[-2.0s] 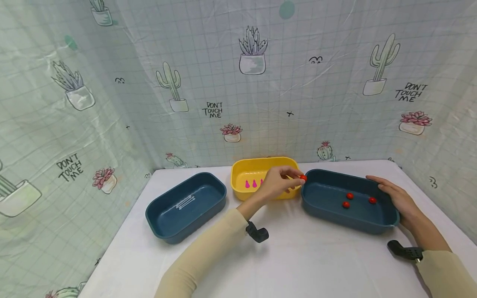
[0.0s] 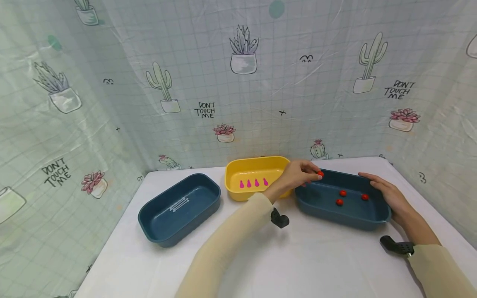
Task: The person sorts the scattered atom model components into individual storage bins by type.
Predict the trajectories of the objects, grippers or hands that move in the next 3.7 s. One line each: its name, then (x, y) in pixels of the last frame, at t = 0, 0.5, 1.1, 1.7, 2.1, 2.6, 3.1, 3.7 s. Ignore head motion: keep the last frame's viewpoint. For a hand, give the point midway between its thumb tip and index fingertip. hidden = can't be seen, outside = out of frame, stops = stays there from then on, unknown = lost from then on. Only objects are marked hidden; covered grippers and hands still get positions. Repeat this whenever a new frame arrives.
small red atom ball: (320, 174) (330, 177) (339, 181) (339, 192) (337, 193) (337, 194) (342, 197) (363, 199)
left hand: (320, 175) (330, 178) (339, 183) (338, 193) stops

